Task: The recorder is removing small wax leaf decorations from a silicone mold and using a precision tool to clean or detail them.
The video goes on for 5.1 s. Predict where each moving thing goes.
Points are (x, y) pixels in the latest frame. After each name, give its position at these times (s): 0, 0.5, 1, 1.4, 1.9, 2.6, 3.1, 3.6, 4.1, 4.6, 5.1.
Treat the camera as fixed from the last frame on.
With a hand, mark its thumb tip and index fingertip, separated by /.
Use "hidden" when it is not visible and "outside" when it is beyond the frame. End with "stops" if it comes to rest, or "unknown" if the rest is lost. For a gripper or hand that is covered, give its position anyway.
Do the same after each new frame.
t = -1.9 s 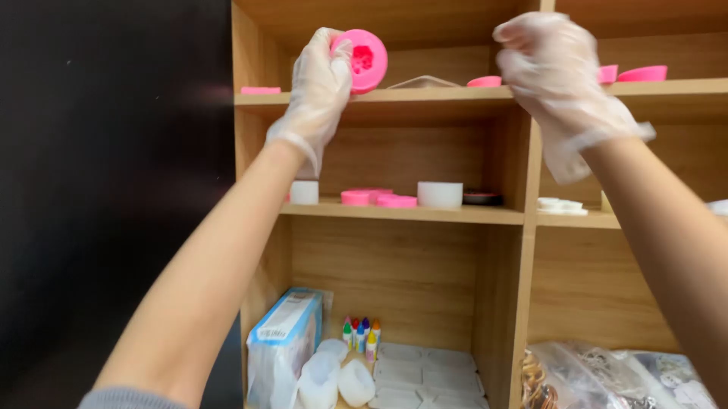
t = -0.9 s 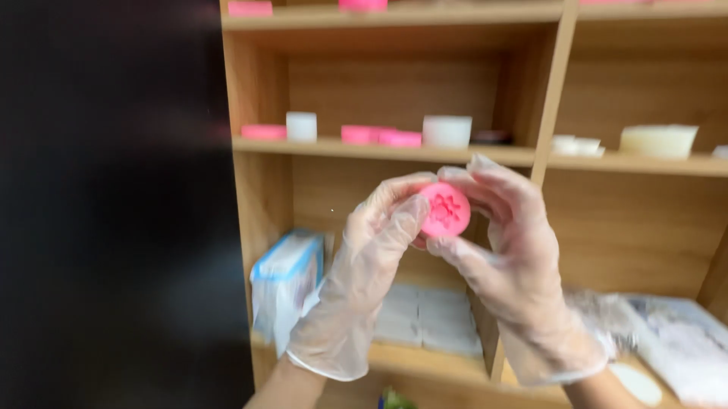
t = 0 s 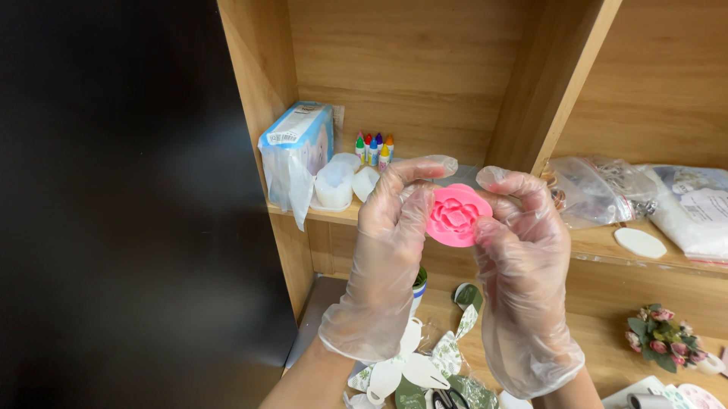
small round pink flower mold: (457, 216) (447, 226) (385, 319) outside outside outside outside outside outside outside outside
left hand: (432, 196)/(442, 172) (428, 214)/(432, 194) (365, 302)/(390, 294) (365, 395)/(378, 376) outside outside outside outside outside outside outside
right hand: (477, 231)/(500, 187) (470, 232)/(480, 206) (394, 318)/(403, 315) outside/(383, 401) outside outside outside outside outside outside outside

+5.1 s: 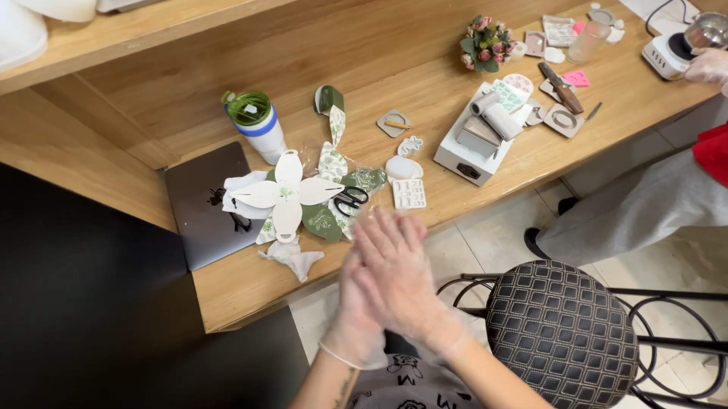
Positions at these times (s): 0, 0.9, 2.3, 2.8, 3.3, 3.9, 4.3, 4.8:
small round pink flower mold: (376, 233) (387, 196) (327, 193) (366, 164) (392, 141) (389, 147) (403, 140) (434, 143)
left hand: (366, 230)/(402, 217) (373, 164)/(397, 152) (321, 166)/(336, 172) (365, 139)/(374, 146) (397, 114)/(398, 135) (389, 120)/(393, 131) (404, 112)/(410, 124) (397, 128)/(399, 149)
right hand: (371, 270)/(381, 210) (510, 127)/(488, 111) (385, 162)/(391, 154) (448, 152)/(447, 152) (497, 116)/(497, 121) (518, 136)/(517, 146) (524, 139)/(526, 144) (532, 135)/(535, 140)

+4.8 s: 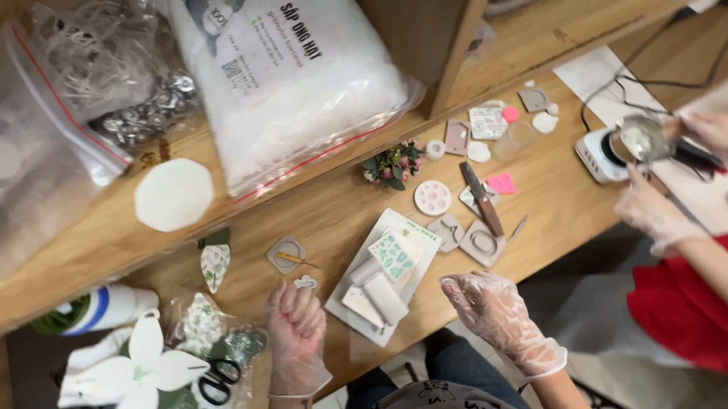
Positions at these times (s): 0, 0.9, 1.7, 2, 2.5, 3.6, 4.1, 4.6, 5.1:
small round pink flower mold: (323, 308) (390, 340) (398, 366) (427, 319) (431, 264) (423, 255) stops
wooden-handled awl: (292, 259) (292, 259) (292, 259) (292, 259) (292, 259) (292, 259) (288, 243) (386, 357) outside
left hand: (282, 283)/(282, 314) (342, 343)/(381, 291) (378, 369)/(386, 362) (422, 370)/(410, 330) (379, 340)/(355, 317) (286, 249)/(279, 253) (288, 235)/(275, 230) (380, 314)/(374, 324) (365, 373)/(361, 367)
right hand: (446, 290)/(453, 290) (472, 330)/(459, 301) (405, 391)/(405, 357) (434, 340)/(430, 324) (432, 271)/(436, 260) (449, 249)/(449, 249) (463, 257)/(460, 254) (379, 276)/(368, 264) (397, 316)/(392, 325)

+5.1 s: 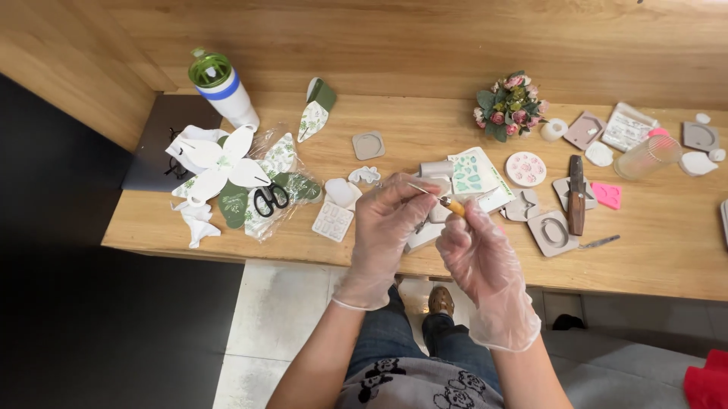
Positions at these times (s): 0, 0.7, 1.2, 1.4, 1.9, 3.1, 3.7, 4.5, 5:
wooden-handled awl: (448, 203) (444, 236) (438, 240) (437, 240) (446, 230) (441, 234) (435, 237) (433, 235) (374, 250)
left hand: (437, 197)/(438, 187) (440, 220)/(434, 220) (430, 218)/(428, 214) (427, 214)/(425, 210) (431, 209)/(429, 204) (419, 209)/(419, 196) (411, 201)/(411, 188) (407, 200)/(405, 188) (330, 221)/(333, 197)
right hand: (474, 205)/(466, 207) (470, 224)/(453, 234) (465, 232)/(454, 234) (462, 235)/(456, 231) (463, 233)/(465, 221) (468, 228)/(449, 229) (455, 234)/(444, 232) (445, 241)/(450, 230) (399, 253)/(398, 239)

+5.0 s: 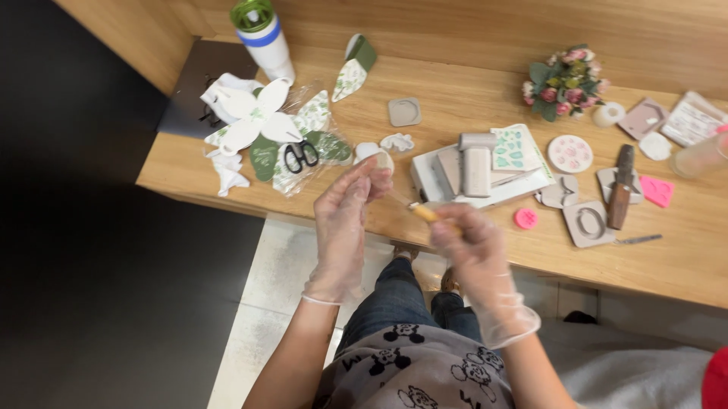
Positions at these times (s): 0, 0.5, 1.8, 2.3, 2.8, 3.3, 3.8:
wooden-handled awl: (420, 210) (352, 221) (565, 227) (578, 245) (569, 240) (570, 242) (578, 243)
gray handheld mini fan: (477, 164) (477, 164) (477, 164) (474, 155) (455, 147) (385, 103) (387, 112)
left hand: (367, 183)/(373, 158) (304, 235)/(303, 210) (396, 240)/(387, 265) (511, 175)/(453, 118) (466, 164)/(436, 121) (384, 122)/(379, 87) (377, 125)/(383, 100)
right hand: (432, 223)/(432, 210) (367, 235)/(365, 231) (548, 218)/(547, 234) (567, 234)/(554, 240) stops

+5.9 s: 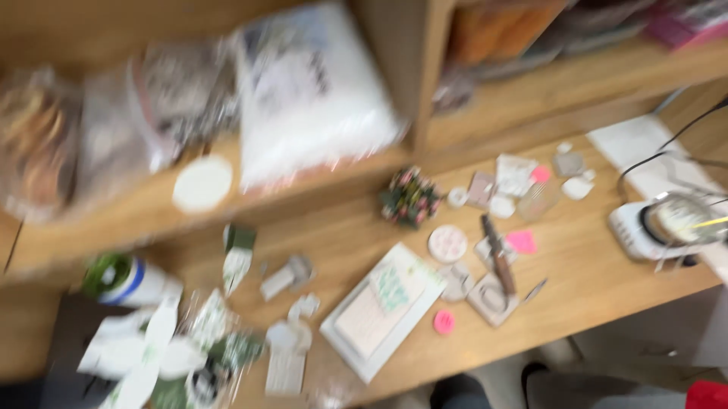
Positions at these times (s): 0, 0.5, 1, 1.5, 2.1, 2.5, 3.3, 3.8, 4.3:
wooden-handled awl: hidden hidden hidden (426, 339) (417, 342) (418, 343) (426, 325) (453, 306) (497, 276)

